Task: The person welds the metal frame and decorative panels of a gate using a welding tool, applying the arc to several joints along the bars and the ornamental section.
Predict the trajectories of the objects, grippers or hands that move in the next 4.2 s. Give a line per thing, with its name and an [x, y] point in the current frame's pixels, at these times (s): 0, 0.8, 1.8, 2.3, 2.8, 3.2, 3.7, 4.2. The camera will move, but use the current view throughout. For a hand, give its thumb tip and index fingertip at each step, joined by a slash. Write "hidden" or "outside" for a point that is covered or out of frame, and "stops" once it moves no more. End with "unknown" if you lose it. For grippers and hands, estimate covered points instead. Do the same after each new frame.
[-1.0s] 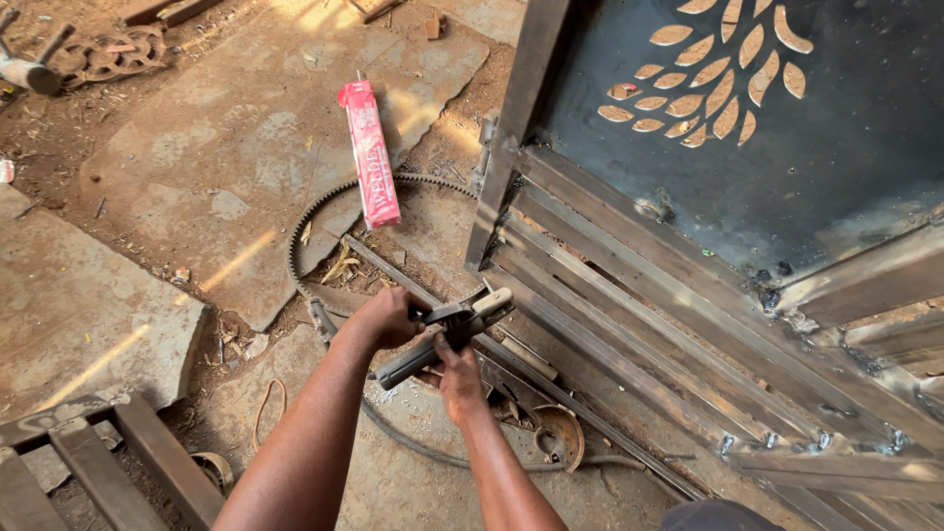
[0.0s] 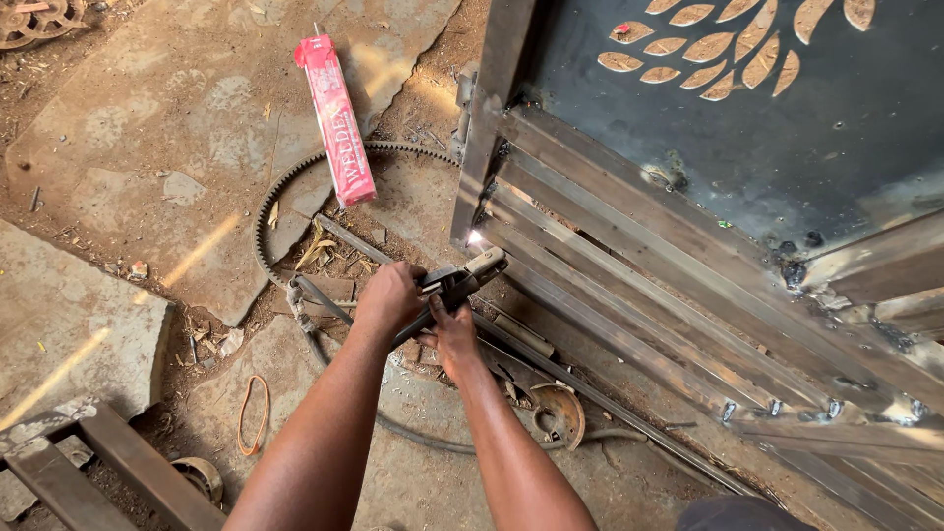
left hand: [426, 299]/[423, 277] [412, 287]/[417, 258] [406, 291]/[409, 266] [411, 290]/[407, 267] [400, 285]/[404, 270] [400, 282]/[405, 272] [402, 288]/[402, 268] [397, 284]/[391, 270]
right hand: [431, 297]/[441, 299] [432, 288]/[428, 281] [434, 286]/[423, 288] [431, 287]/[425, 291] [430, 287]/[434, 292] [432, 289]/[438, 286] [433, 290]/[439, 295] [432, 289]/[432, 288]

